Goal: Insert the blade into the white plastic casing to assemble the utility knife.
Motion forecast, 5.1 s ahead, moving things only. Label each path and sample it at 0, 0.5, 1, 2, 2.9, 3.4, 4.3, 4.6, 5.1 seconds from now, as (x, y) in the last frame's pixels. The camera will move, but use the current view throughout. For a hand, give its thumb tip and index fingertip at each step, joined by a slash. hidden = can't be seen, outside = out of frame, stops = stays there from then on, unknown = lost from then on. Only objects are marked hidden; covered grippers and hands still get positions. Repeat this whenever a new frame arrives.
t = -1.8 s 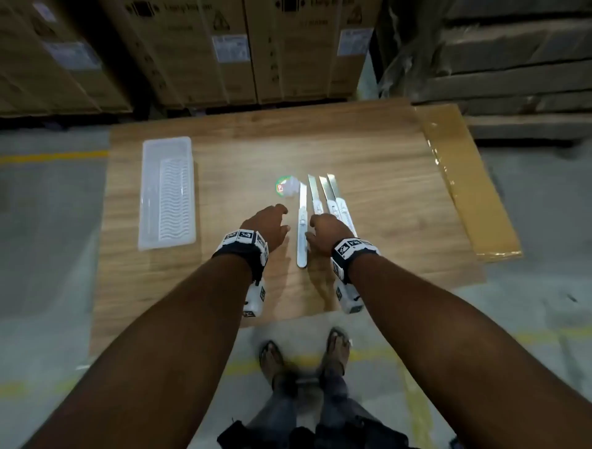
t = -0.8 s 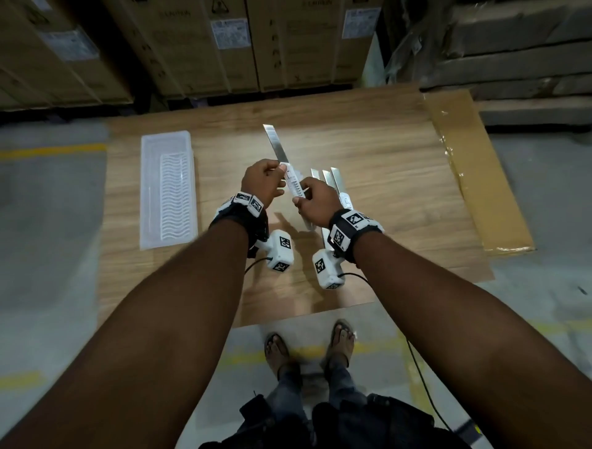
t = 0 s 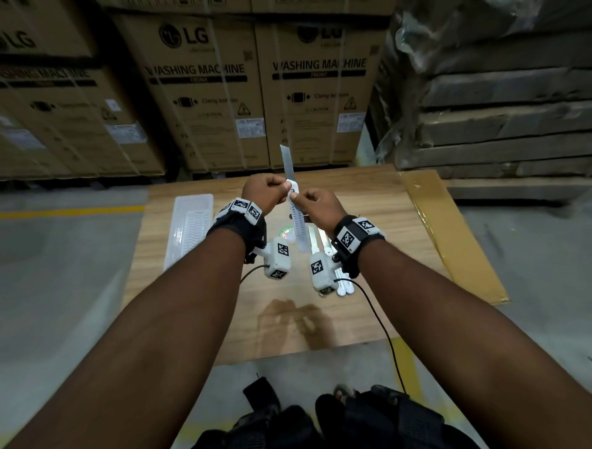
white utility knife: (295, 199) (292, 195) (289, 194) (290, 194) (285, 201) (288, 201) (287, 190) stops
left hand: (289, 183)/(290, 184) (290, 176)/(290, 178) (286, 175)/(288, 178) (283, 179)/(282, 179) (278, 182)/(277, 184) (281, 183)/(279, 182) (281, 181)/(278, 178) (281, 176)/(279, 173) (281, 184)/(280, 179)
right hand: (290, 193)/(291, 205) (291, 192)/(289, 199) (287, 190)/(285, 203) (291, 190)/(285, 199) (283, 201)/(283, 214) (288, 205)/(286, 209) (287, 194)/(287, 207) (293, 200)/(285, 200) (285, 201)/(285, 209)

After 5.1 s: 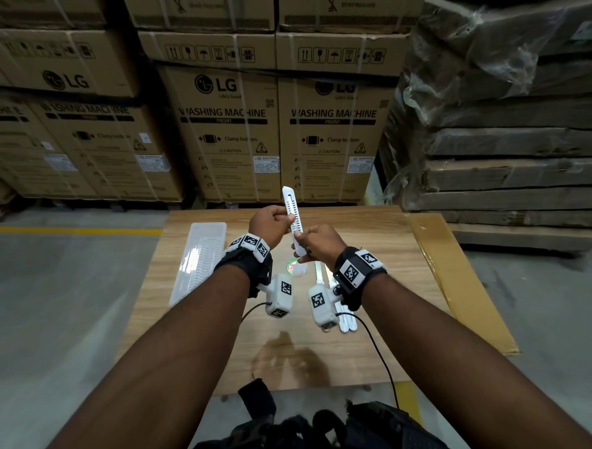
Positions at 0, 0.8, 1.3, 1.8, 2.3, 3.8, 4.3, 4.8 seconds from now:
white utility knife: (295, 220) (301, 214) (318, 210) (299, 234) (298, 229) (285, 290) (285, 285) (285, 285)
white utility knife: (320, 278) (320, 278) (320, 278) (320, 278) (320, 278) (320, 278) (320, 278) (322, 292)
left hand: (292, 217)/(291, 212) (275, 211)/(272, 207) (293, 221)/(294, 226) (299, 208)/(298, 204) (296, 204)/(294, 201) (273, 295)/(278, 290) (277, 291)/(282, 287) (295, 295)/(298, 291)
right hand: (295, 233)/(294, 240) (317, 218)/(319, 219) (319, 207)/(317, 205) (297, 231)/(295, 231) (296, 227)/(295, 224) (287, 295)/(286, 292) (317, 285)/(319, 280) (322, 307)/(327, 305)

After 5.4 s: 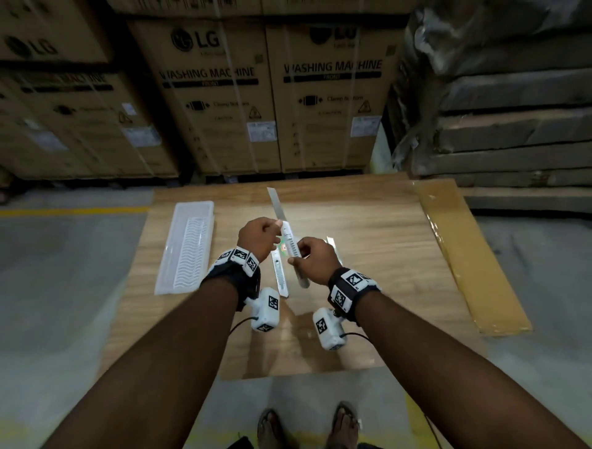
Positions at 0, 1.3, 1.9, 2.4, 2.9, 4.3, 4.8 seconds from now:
white utility knife: (289, 238) (272, 208) (250, 212) (236, 213) (233, 205) (245, 208) (244, 210)
left hand: (278, 222)/(281, 228) (262, 187)/(262, 189) (234, 193)/(234, 196) (224, 190)/(225, 195) (219, 186)/(221, 185) (230, 190)/(233, 190) (230, 192)/(233, 193)
right hand: (289, 259)/(295, 255) (265, 196)/(267, 207) (234, 199)/(237, 216) (223, 205)/(216, 212) (218, 198)/(219, 210) (234, 204)/(234, 219) (233, 212)/(231, 220)

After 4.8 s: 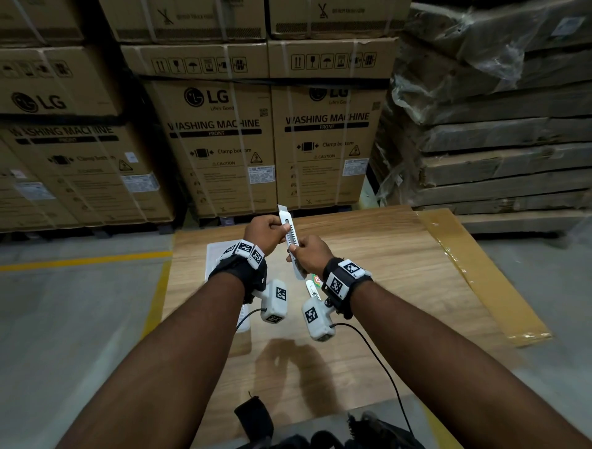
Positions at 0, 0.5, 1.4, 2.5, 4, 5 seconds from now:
white utility knife: (292, 243) (293, 241) (288, 234) (284, 230) (303, 234) (331, 288)
left hand: (287, 225)/(287, 226) (288, 226)/(289, 227) (282, 220)/(282, 219) (279, 226)/(262, 209) (298, 212)/(300, 207) (313, 275)/(323, 267)
right hand: (291, 244)/(289, 252) (292, 241)/(290, 256) (291, 242)/(289, 251) (293, 239)/(294, 242) (298, 238)/(299, 233) (328, 290)/(328, 286)

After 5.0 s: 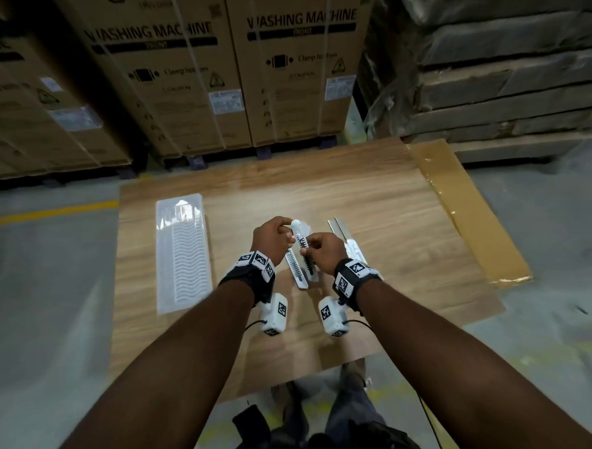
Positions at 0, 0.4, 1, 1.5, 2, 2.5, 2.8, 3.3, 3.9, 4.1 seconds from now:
white utility knife: (349, 250) (349, 250) (349, 250) (351, 251) (339, 260) (308, 224) (288, 208) (248, 225) (238, 225) (244, 222)
left hand: (283, 237)/(294, 226) (286, 245)/(288, 231) (295, 246)/(293, 235) (333, 271)/(340, 265) (328, 271)/(328, 267) (296, 209)/(298, 213) (275, 196)/(278, 197) (238, 202)/(239, 203) (233, 203)/(234, 203) (238, 202)/(237, 200)
right hand: (302, 251)/(301, 246) (299, 249)/(298, 249) (317, 246)/(317, 245) (352, 264)/(357, 257) (344, 271)/(350, 270) (305, 241)/(308, 234) (283, 203)/(287, 211) (241, 212)/(246, 219) (236, 212)/(237, 227) (242, 210)/(248, 227)

